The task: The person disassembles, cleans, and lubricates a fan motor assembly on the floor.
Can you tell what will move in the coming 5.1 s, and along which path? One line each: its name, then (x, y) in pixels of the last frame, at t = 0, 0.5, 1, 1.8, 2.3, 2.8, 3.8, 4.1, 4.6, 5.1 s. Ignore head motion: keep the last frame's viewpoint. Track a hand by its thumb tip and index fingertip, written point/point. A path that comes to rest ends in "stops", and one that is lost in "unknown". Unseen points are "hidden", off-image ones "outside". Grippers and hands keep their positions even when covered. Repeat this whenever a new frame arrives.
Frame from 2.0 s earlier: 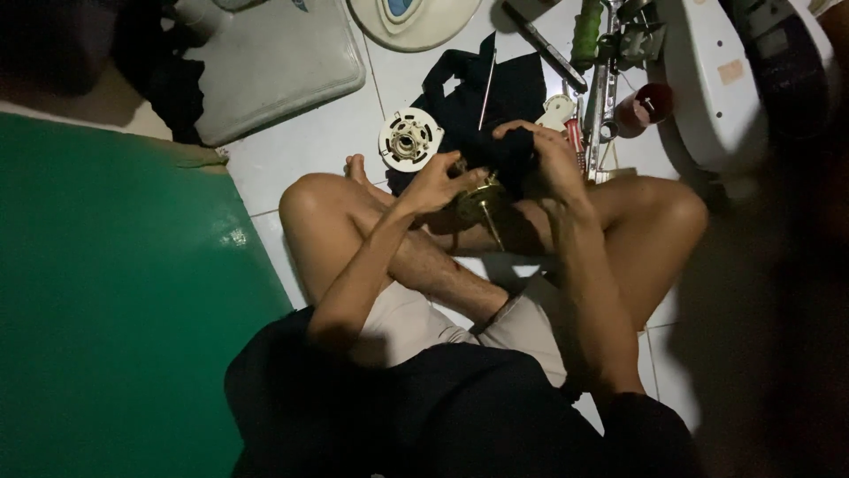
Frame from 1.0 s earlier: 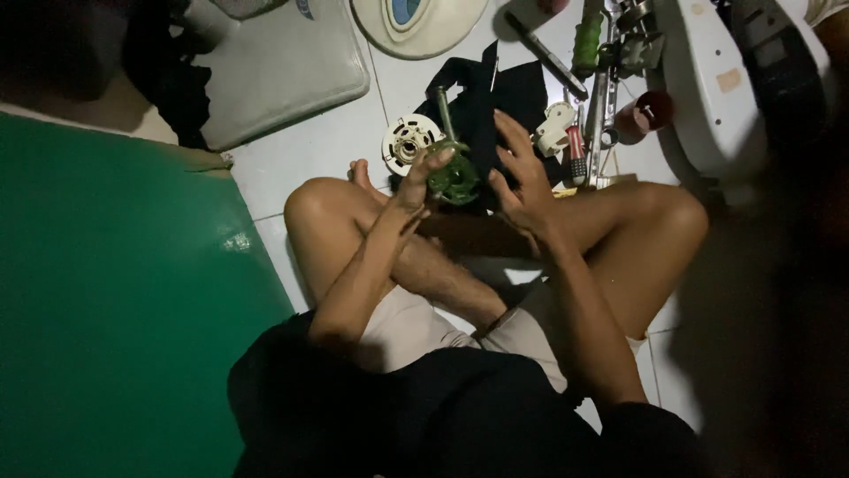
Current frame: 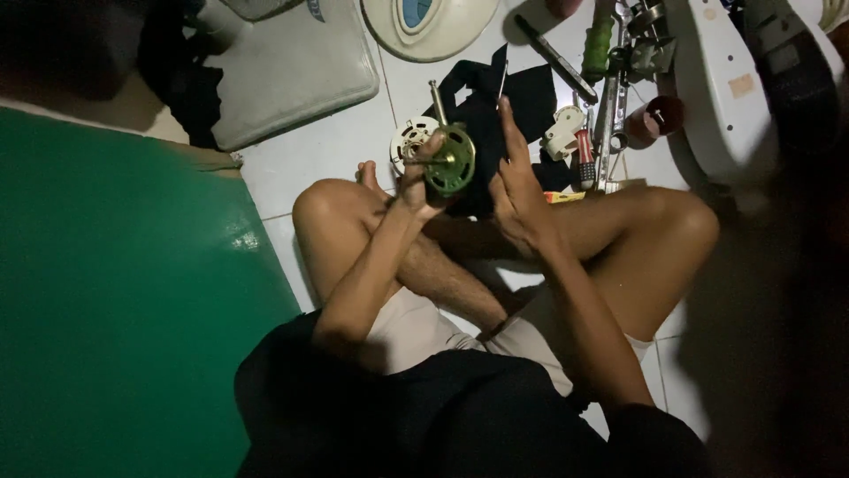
brass-colored metal fan motor: (448, 161) (442, 143) (484, 169) (458, 143) (461, 135) (445, 127) (458, 117) (476, 112) (476, 111) (468, 104)
black wiping cloth: (486, 162) (491, 152) (573, 107) (495, 140) (531, 151) (480, 142) (477, 159) (485, 156) stops
left hand: (444, 139)/(459, 139) (423, 127)/(442, 126) (452, 141)/(463, 133) (446, 145)/(452, 130) (442, 128)/(456, 126) (425, 130)/(446, 132) (459, 139)/(433, 123) (464, 180)/(437, 98) (475, 157)/(456, 104) (463, 161)/(455, 117)
right hand: (492, 164)/(479, 125) (516, 159)/(507, 112) (610, 94)/(604, 88) (483, 154)/(488, 131) (538, 131)/(552, 113) (468, 163)/(476, 168) (463, 165)/(487, 115) (456, 171)/(498, 111) (470, 156)/(490, 139) (478, 156)/(501, 137)

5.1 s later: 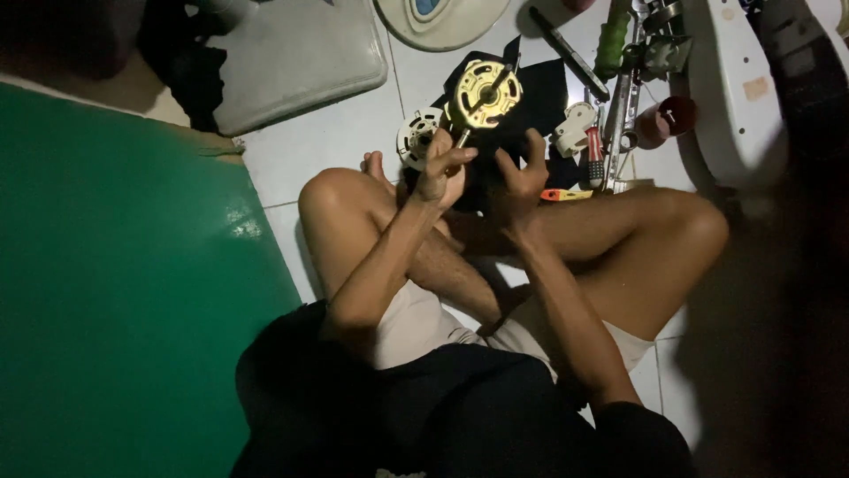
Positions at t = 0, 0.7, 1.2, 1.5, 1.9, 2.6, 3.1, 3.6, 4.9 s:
brass-colored metal fan motor: (486, 96) (479, 101) (482, 106) (511, 123) (482, 115) (485, 118) (521, 136) (516, 135) (486, 111)
black wiping cloth: (501, 143) (502, 146) (499, 142) (484, 128) (506, 134) (504, 128) (478, 152) (475, 147) (514, 180)
left hand: (478, 153)/(472, 108) (455, 160)/(430, 156) (464, 166)/(463, 127) (468, 165)/(467, 139) (475, 160)/(441, 154) (431, 124)/(459, 127) (441, 121)/(486, 129) (435, 114)/(468, 132) (417, 112)/(468, 100)
right hand: (492, 150)/(517, 131) (497, 195)/(500, 145) (492, 193)/(502, 145) (461, 165)/(464, 140) (511, 162)/(510, 129) (473, 202)/(479, 174) (468, 168)/(462, 164) (457, 192)/(446, 169) (523, 160)/(518, 162)

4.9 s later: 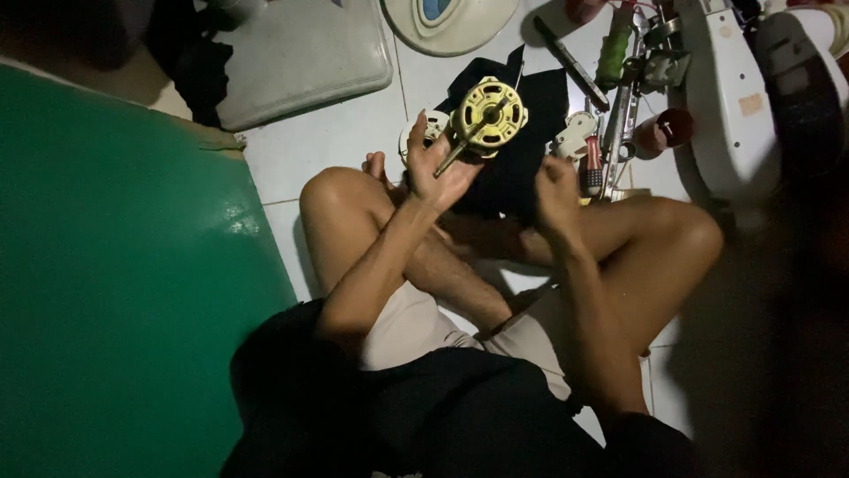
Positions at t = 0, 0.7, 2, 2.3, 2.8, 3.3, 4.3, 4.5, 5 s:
brass-colored metal fan motor: (488, 114) (495, 107) (570, 74) (571, 77) (571, 73) (569, 70) (493, 124) (481, 128) (470, 139)
black wiping cloth: (515, 183) (495, 176) (542, 146) (537, 147) (543, 137) (555, 145) (517, 188) (539, 190) (500, 139)
left hand: (421, 112)/(471, 103) (453, 130)/(460, 84) (506, 161)/(518, 152) (493, 145)/(502, 141) (508, 182)/(517, 155) (488, 173)/(505, 138) (483, 141)/(476, 119) (482, 138)/(468, 118) (486, 168)/(460, 125)
right hand: (524, 163)/(518, 165) (511, 170)/(498, 162) (565, 148)/(559, 139) (564, 151)/(554, 143) (558, 140)/(540, 130) (575, 144)/(565, 142) (530, 169)/(521, 173) (550, 166)/(543, 154) (490, 135)/(487, 124)

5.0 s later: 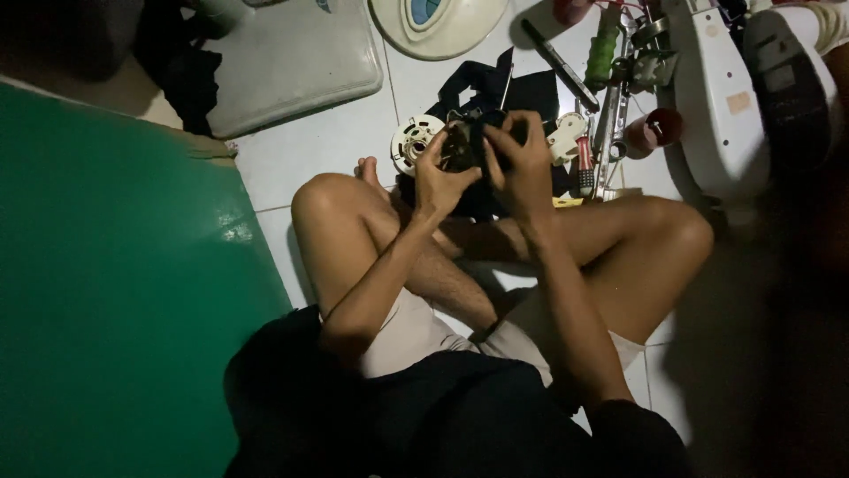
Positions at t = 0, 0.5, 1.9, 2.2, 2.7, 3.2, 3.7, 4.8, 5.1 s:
brass-colored metal fan motor: (467, 143) (468, 130) (448, 128) (445, 117) (463, 118) (470, 126) (469, 130) (472, 133) (465, 139)
black wiping cloth: (496, 143) (507, 148) (479, 153) (491, 158) (499, 183) (454, 215) (488, 207) (497, 177) (532, 179)
left hand: (483, 173)/(456, 130) (475, 157)/(458, 133) (435, 132)/(431, 133) (424, 115)/(427, 119) (443, 115)/(450, 118) (446, 138)/(458, 130) (452, 122)/(454, 130) (438, 130)/(469, 144) (436, 140)/(483, 142)
right hand: (486, 140)/(484, 129) (485, 167)/(483, 144) (464, 170)/(457, 150) (525, 170)/(517, 160) (516, 169)/(522, 165) (466, 196)/(461, 189) (526, 153)/(520, 156) (512, 165)/(507, 143) (570, 144)/(565, 122)

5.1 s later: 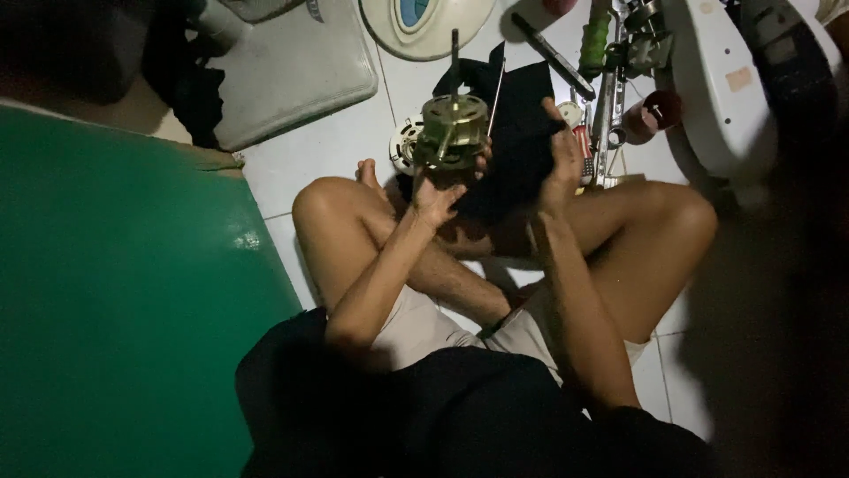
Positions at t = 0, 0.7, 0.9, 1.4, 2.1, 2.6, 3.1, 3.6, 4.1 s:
brass-colored metal fan motor: (452, 135) (452, 146) (461, 164) (475, 196) (483, 180) (469, 167) (465, 165) (453, 154) (461, 155)
black wiping cloth: (517, 170) (501, 190) (505, 199) (523, 179) (532, 173) (498, 152) (493, 150) (482, 154) (491, 158)
left hand: (423, 139)/(471, 136) (420, 164)/(455, 121) (430, 188)/(457, 135) (454, 223)/(474, 165) (482, 215)/(477, 149) (486, 193)/(466, 136) (480, 190)/(458, 135) (469, 177)/(441, 132) (477, 179)/(452, 135)
right hand: (552, 132)/(545, 109) (497, 159)/(493, 167) (508, 158)/(497, 164) (519, 158)/(509, 166) (555, 161)/(546, 160) (496, 158)/(492, 151) (495, 159)/(493, 166) (491, 153)/(487, 157) (488, 141)/(492, 146)

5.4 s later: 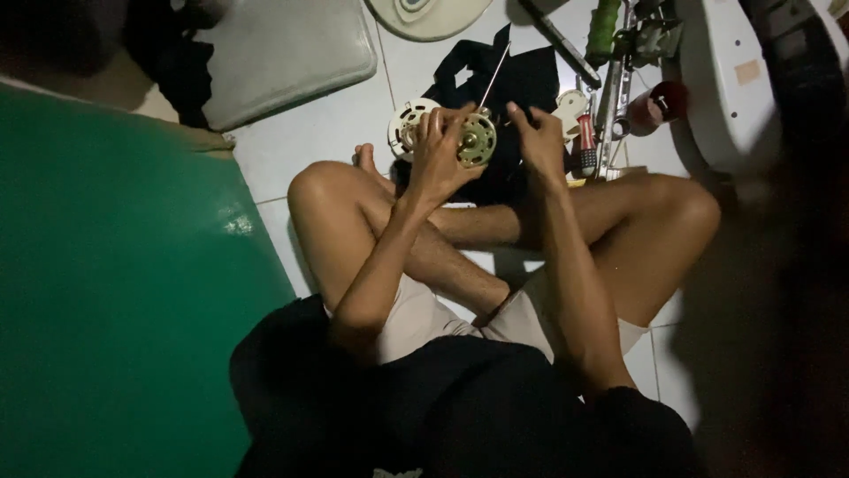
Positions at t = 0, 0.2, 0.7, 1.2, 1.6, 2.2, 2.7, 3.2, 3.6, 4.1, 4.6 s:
brass-colored metal fan motor: (474, 139) (484, 133) (476, 132) (463, 133) (467, 138) (476, 149) (481, 138) (493, 129) (487, 118) (498, 113) (488, 107)
black wiping cloth: (509, 149) (529, 144) (492, 132) (490, 136) (496, 128) (497, 130) (496, 117) (498, 157) (491, 139) (482, 117) (465, 106)
left hand: (481, 168)/(472, 106) (495, 166)/(474, 88) (486, 160)/(472, 90) (472, 164)/(456, 84) (472, 158)/(452, 84) (485, 165)/(462, 87) (482, 172)/(474, 109) (482, 155)/(482, 110) (477, 134)/(465, 105) (468, 116)/(463, 88) (465, 123)/(457, 91)
right hand: (507, 107)/(509, 119) (541, 96)/(540, 99) (494, 160)/(490, 128) (492, 187)/(487, 140) (500, 183)/(481, 126) (497, 149)/(487, 118) (505, 163)/(500, 120) (500, 184)/(483, 150) (472, 168)/(470, 132) (443, 143)/(476, 110) (445, 149)/(457, 101)

